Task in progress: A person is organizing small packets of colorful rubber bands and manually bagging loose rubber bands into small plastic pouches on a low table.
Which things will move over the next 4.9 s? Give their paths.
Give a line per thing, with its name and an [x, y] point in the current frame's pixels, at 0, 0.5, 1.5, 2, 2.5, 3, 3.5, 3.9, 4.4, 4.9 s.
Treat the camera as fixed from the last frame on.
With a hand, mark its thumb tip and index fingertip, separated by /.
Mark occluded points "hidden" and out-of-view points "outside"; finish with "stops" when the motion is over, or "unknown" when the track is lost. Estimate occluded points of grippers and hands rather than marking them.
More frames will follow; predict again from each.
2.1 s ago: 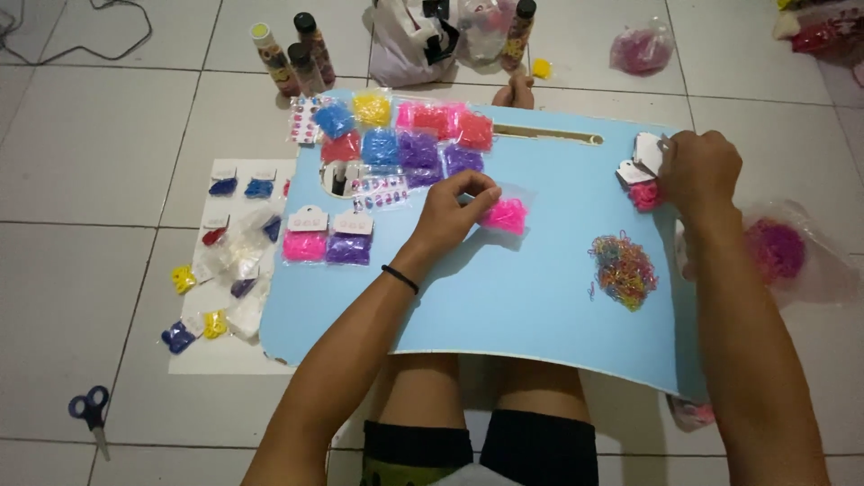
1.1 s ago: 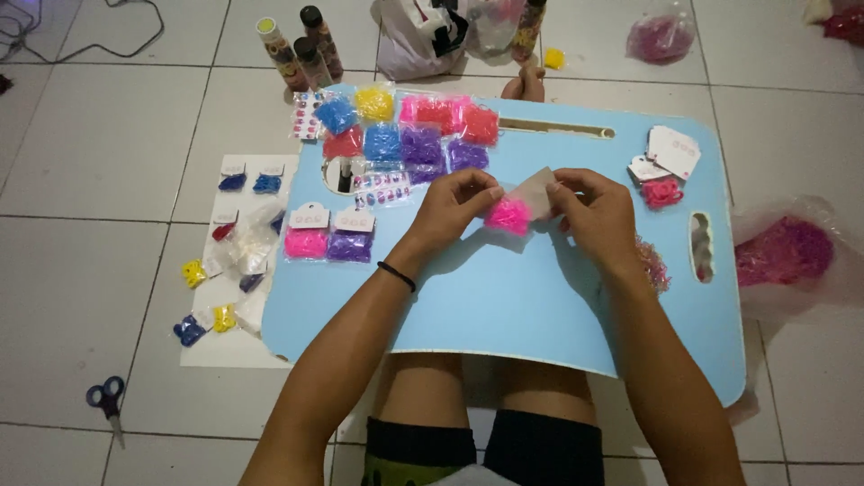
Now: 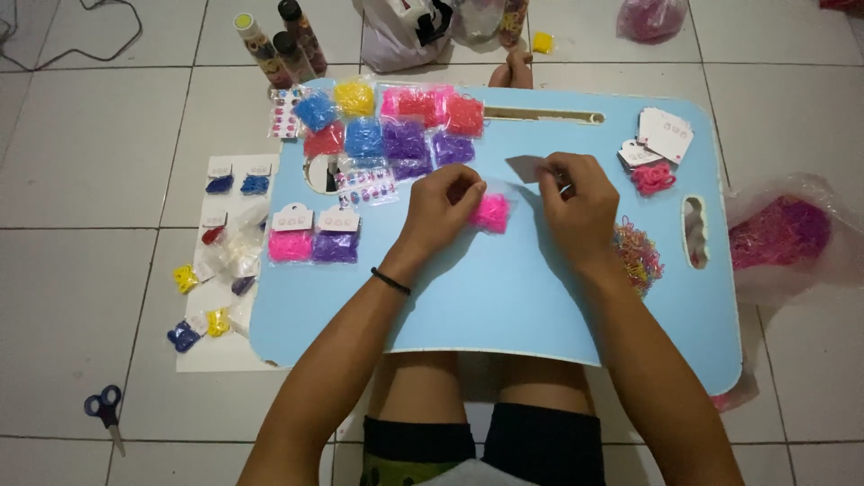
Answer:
white cardboard header card: [528, 169] [526, 169] [516, 183] [506, 195] [507, 188] [509, 187] [511, 183] [509, 189] [507, 198] [507, 188]
left hand: [483, 187]/[481, 188] [495, 180]/[485, 143] [493, 188]/[499, 189] [498, 190]/[496, 204] [496, 186]/[494, 195] [496, 187]/[498, 192] [497, 188]/[496, 203] [492, 189]/[497, 197] [489, 192]/[494, 208] [492, 192]/[493, 205]
right hand: [542, 170]/[544, 163] [548, 172]/[546, 160] [517, 195]/[521, 185] [516, 205]/[515, 205] [522, 196]/[520, 190] [525, 199]/[526, 192] [524, 193]/[524, 185] [525, 195]/[522, 191] [530, 193]/[520, 198] [528, 186]/[522, 188]

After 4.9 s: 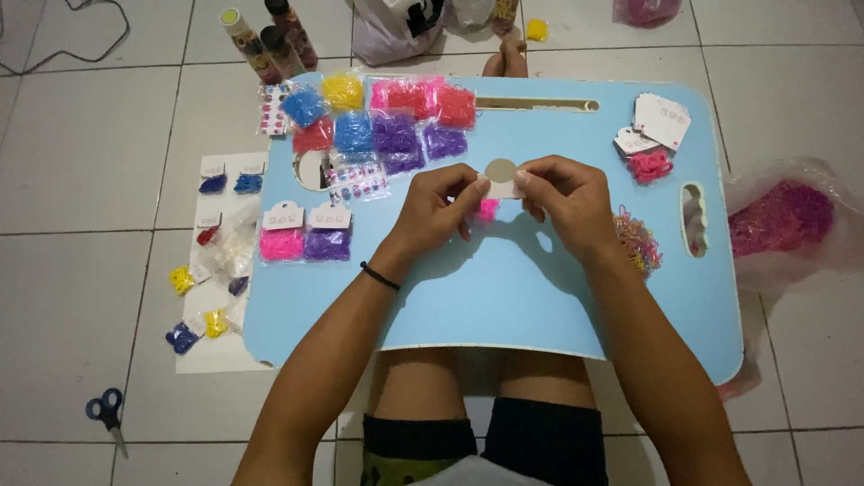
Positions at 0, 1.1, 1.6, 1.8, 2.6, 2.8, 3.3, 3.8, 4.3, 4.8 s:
white cardboard header card: [501, 180] [539, 160] stops
left hand: [484, 184]/[486, 197] [456, 151]/[463, 178] [460, 151]/[466, 175] [457, 155]/[463, 178] [452, 154]/[461, 181] [453, 153]/[462, 183] [454, 154]/[465, 182] stops
right hand: [521, 177]/[515, 179] [552, 148]/[556, 130] [633, 126]/[632, 119] [665, 132]/[680, 111] [663, 124]/[673, 129] [650, 132]/[668, 123] [647, 146]/[660, 133] [657, 129]/[676, 121] [661, 133]/[669, 124] [642, 134]/[669, 130]

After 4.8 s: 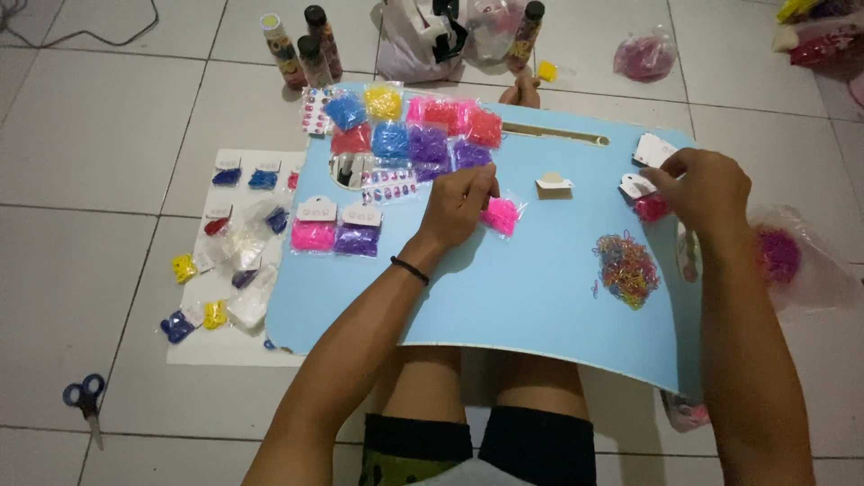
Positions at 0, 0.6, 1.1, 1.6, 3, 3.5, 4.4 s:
white cardboard header card: hidden [685, 146] [527, 199] [506, 195] [514, 197] [531, 235] [529, 270]
gray-backed cardboard header card: hidden [689, 144] [541, 195] [542, 187] [655, 156] stops
left hand: [489, 172]/[494, 201] [487, 172]/[492, 200] [514, 202]/[520, 207] [510, 197]/[506, 202] [502, 191]/[504, 179] [483, 243]/[476, 231] [501, 322]/[496, 319]
right hand: [646, 174]/[670, 174] [705, 144]/[707, 136] [555, 187]/[551, 187] [552, 193]/[552, 186] [525, 198]/[528, 178] [543, 246]/[540, 213] [539, 279]/[534, 250]

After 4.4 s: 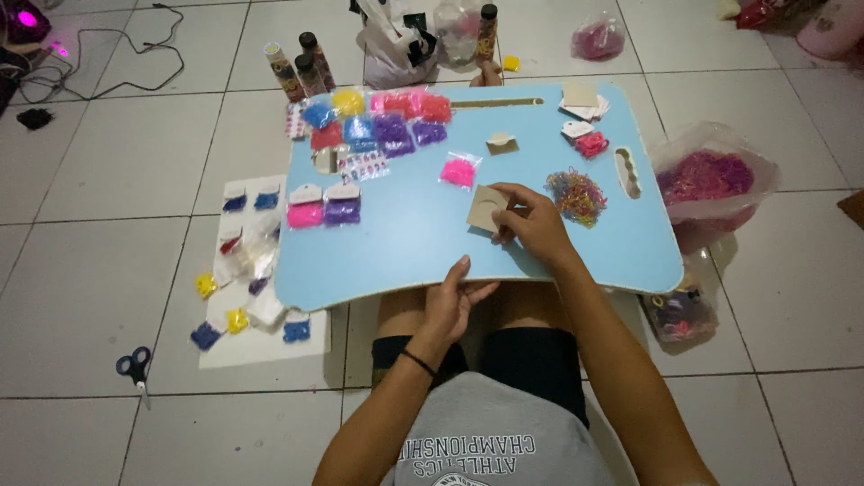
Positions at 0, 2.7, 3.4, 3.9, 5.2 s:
white cardboard header card: [487, 209] [485, 217] [466, 214] [481, 193] [463, 174]
left hand: [468, 256]/[470, 262] [342, 437]/[342, 445] [462, 213]/[460, 192] [462, 193]/[470, 175] [448, 173]/[455, 176]
right hand: [496, 215]/[490, 192] [498, 222]/[492, 199] [479, 223]/[469, 197] [490, 195]/[486, 179] [476, 176]/[474, 173]

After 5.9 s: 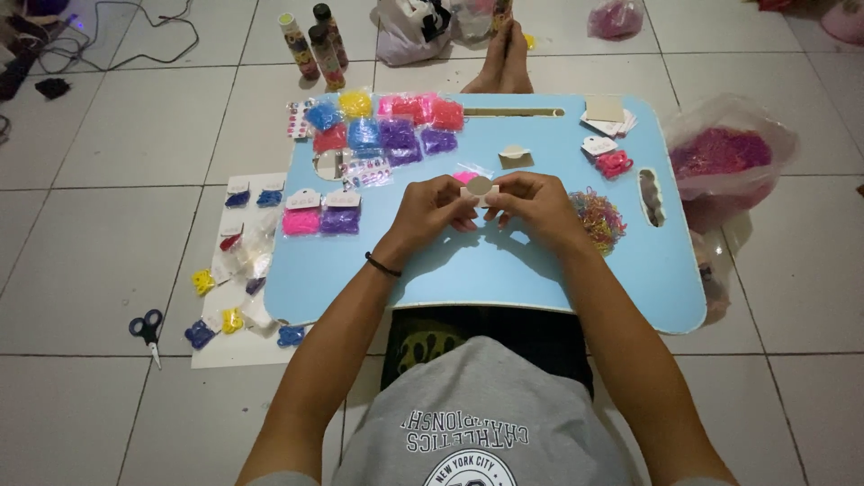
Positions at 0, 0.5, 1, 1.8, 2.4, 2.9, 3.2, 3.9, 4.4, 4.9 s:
right hand: [491, 201]/[489, 193] [494, 200]/[493, 193] [493, 202]/[493, 194] [499, 194]/[495, 196] [500, 195]/[493, 201] [500, 197]/[496, 201] [506, 186]/[499, 199] [502, 191]/[491, 199] [499, 190]/[492, 196] [494, 191]/[487, 195]

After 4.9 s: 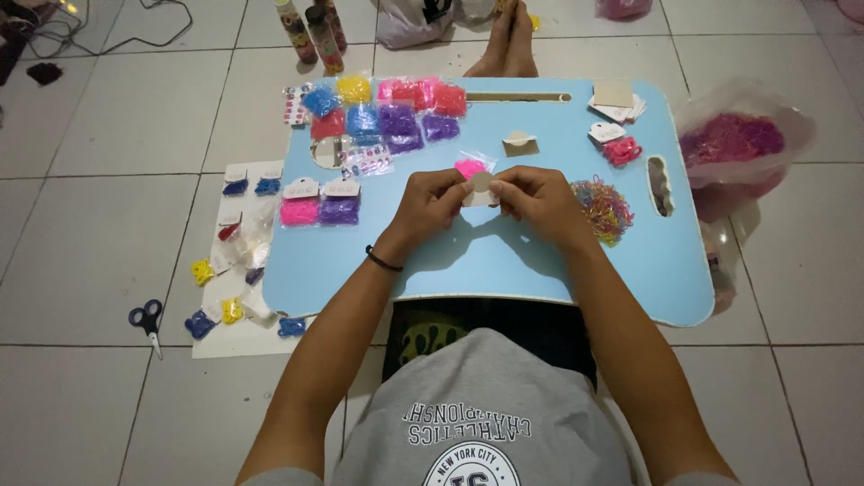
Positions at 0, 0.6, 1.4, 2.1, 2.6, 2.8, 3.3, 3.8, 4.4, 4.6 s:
pouch of bright pink rubber bands: [470, 167] [470, 167] [470, 177] [481, 183] [482, 184] [478, 188] [481, 193] [485, 197] [488, 207] [487, 209]
white cardboard header card: [481, 189] [493, 180] [520, 157] [514, 161] [508, 172] [499, 180] [498, 181] [499, 183] [497, 187] [494, 190]
left hand: [466, 182]/[467, 202] [487, 194]/[479, 189] [471, 190]/[455, 172] [477, 190]/[471, 174] [478, 189]/[473, 174] [480, 193]/[474, 176] [490, 198]/[469, 144] [484, 196]/[478, 181] [486, 199]/[476, 171] [486, 201]/[479, 181]
right hand: [497, 184]/[489, 189] [505, 173]/[506, 175] [531, 158]/[535, 141] [526, 161]/[527, 152] [522, 169]/[517, 159] [511, 178]/[505, 163] [507, 178]/[509, 156] [507, 178]/[508, 155] [505, 183]/[506, 158] [502, 187]/[502, 162]

